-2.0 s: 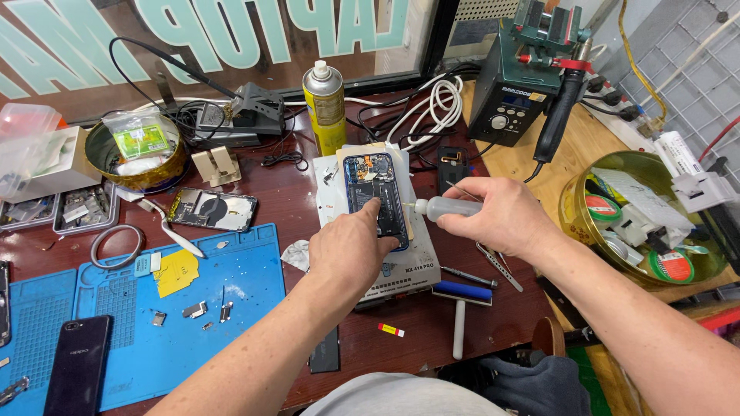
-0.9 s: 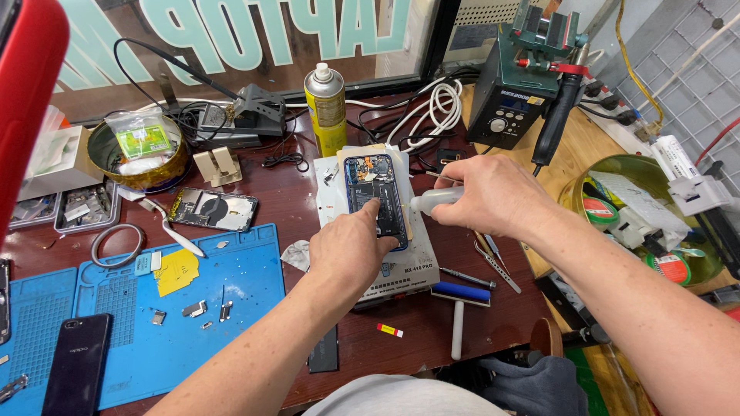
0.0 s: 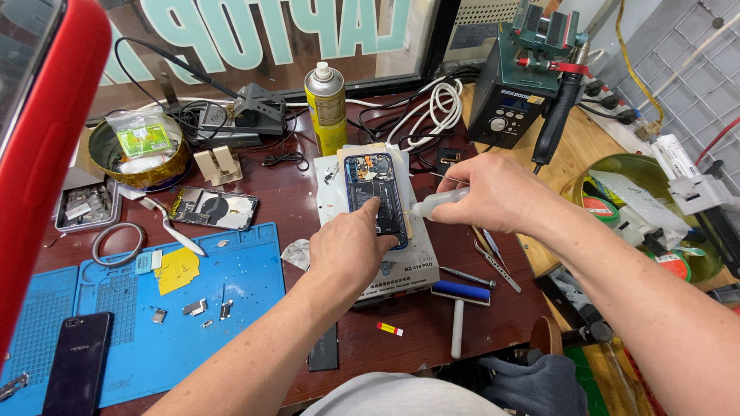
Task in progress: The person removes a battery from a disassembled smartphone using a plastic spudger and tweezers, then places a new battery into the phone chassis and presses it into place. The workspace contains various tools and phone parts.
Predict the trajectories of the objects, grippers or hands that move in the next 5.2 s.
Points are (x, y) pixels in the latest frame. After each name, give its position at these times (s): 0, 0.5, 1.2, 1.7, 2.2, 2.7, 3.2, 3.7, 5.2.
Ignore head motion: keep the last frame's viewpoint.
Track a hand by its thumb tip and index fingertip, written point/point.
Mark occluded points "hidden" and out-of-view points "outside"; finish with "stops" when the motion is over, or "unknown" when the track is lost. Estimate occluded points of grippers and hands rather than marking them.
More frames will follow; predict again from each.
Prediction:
small translucent squeeze bottle: (439, 203) (440, 208) (436, 203) (436, 185) (430, 179) (430, 185) (431, 186) (431, 193) (473, 188)
flat metal pry tool: (446, 178) (451, 182) (441, 176) (455, 163) (444, 157) (445, 161) (443, 162) (444, 169) (492, 187)
right hand: (438, 217)/(449, 201) (440, 222)/(452, 207) (434, 217)/(448, 201) (435, 196)/(451, 190) (424, 188)/(444, 185) (423, 193)/(445, 189) (424, 196)/(444, 189) (423, 201)/(447, 199) (475, 182)/(472, 192)

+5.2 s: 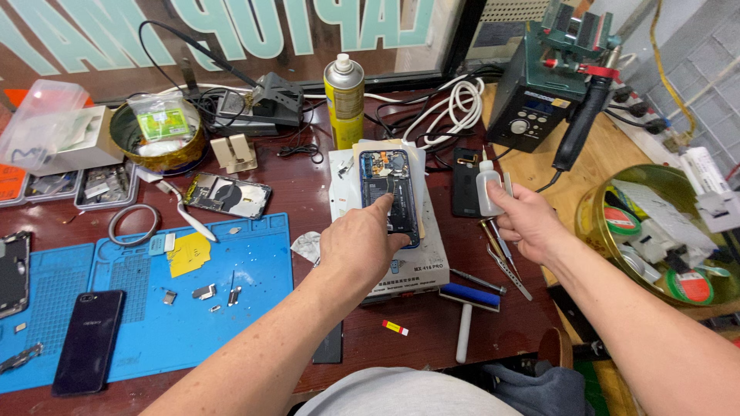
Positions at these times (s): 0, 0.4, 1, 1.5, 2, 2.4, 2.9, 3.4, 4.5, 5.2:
small translucent squeeze bottle: (489, 191) (458, 212) stops
flat metal pry tool: (509, 191) (474, 213) (514, 186) (458, 197) (448, 196) (447, 197) (439, 194) (439, 207) (448, 211) (453, 203)
left hand: (404, 243)/(387, 196) (407, 240)/(389, 194) (402, 242)/(384, 198) (399, 244)/(382, 200) (401, 242)/(368, 202) (390, 240)/(356, 204) (385, 236)/(357, 195) (386, 237)/(359, 196) (384, 237)/(352, 195) (388, 238)/(359, 211)
right hand: (492, 184)/(487, 195) (449, 223)/(464, 207) (523, 172)/(499, 181) (443, 189)/(439, 191) (435, 188)/(431, 190) (432, 189)/(429, 193) (424, 191)/(422, 199) (445, 198)/(433, 204) (447, 204)/(433, 209) (447, 196)/(434, 206)

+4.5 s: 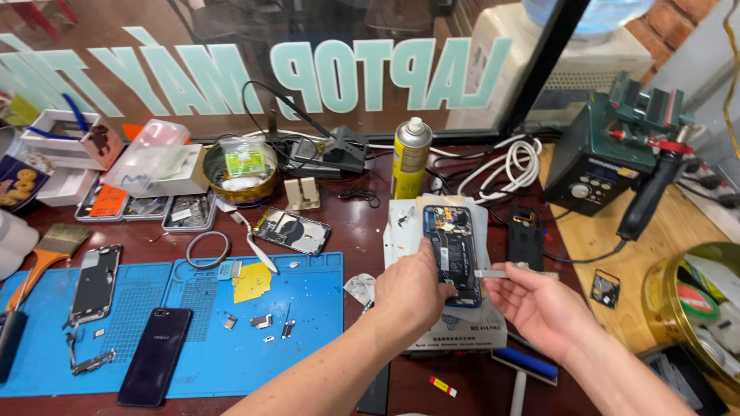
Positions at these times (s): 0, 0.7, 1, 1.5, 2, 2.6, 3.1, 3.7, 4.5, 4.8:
left hand: (451, 294)/(421, 248) (455, 295)/(427, 264) (453, 296)/(426, 264) (452, 294)/(429, 268) (454, 297)/(430, 261) (453, 297)/(429, 256) (454, 300)/(426, 240) (453, 299)/(423, 243) (454, 300)/(425, 243) (454, 299)/(422, 232)

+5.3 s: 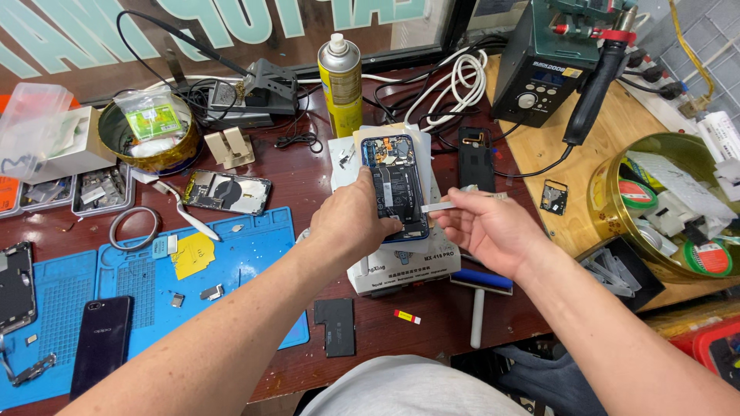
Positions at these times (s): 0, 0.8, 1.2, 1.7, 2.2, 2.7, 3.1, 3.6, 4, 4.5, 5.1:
flat metal pry tool: (461, 202) (456, 164) (456, 156) (455, 168) (448, 173) (460, 174) (449, 179) (469, 165) (455, 174) (455, 172) (446, 183)
right hand: (454, 190)/(446, 200) (441, 150)/(437, 162) (437, 149)/(437, 159) (445, 155)/(435, 164) (450, 165)/(436, 176) (447, 162)/(445, 163) (447, 170)/(437, 179) (454, 159)/(451, 163) (442, 174)/(436, 169) (445, 161)/(437, 168) (454, 172)/(440, 179)

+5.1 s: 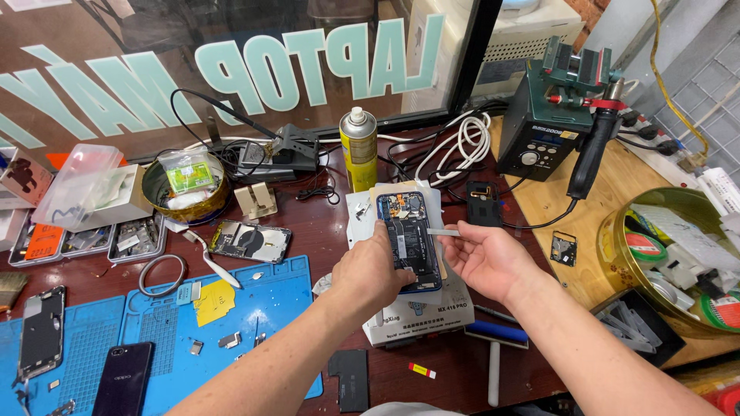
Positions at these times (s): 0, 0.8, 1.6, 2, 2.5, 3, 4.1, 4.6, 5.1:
flat metal pry tool: (456, 233) (466, 238) (467, 237) (470, 250) (465, 254) (471, 255) (463, 260) (474, 260) (462, 265)
right hand: (463, 224)/(450, 230) (459, 228)/(449, 235) (464, 226)/(452, 236) (463, 239)/(451, 246) (464, 242)/(451, 248) (461, 245)/(451, 255) (465, 249)/(454, 253) (463, 251)/(454, 259) (464, 255)/(453, 260)

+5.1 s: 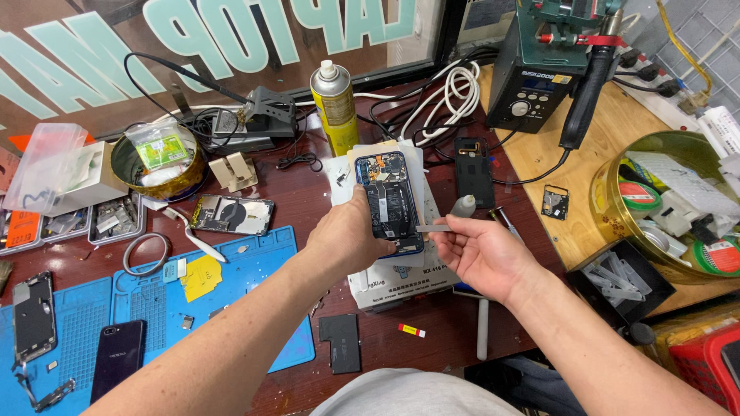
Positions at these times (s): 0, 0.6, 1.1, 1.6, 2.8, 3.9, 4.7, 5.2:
flat metal pry tool: (450, 228) (458, 222) (449, 227) (453, 195) (446, 184) (436, 190) (436, 198) (451, 196)
right hand: (451, 217)/(440, 223) (453, 213)/(441, 220) (451, 214)/(441, 220) (445, 185)/(437, 196) (433, 175)/(429, 182) (441, 184)/(431, 188) (439, 188)/(430, 189) (439, 190)/(431, 191)

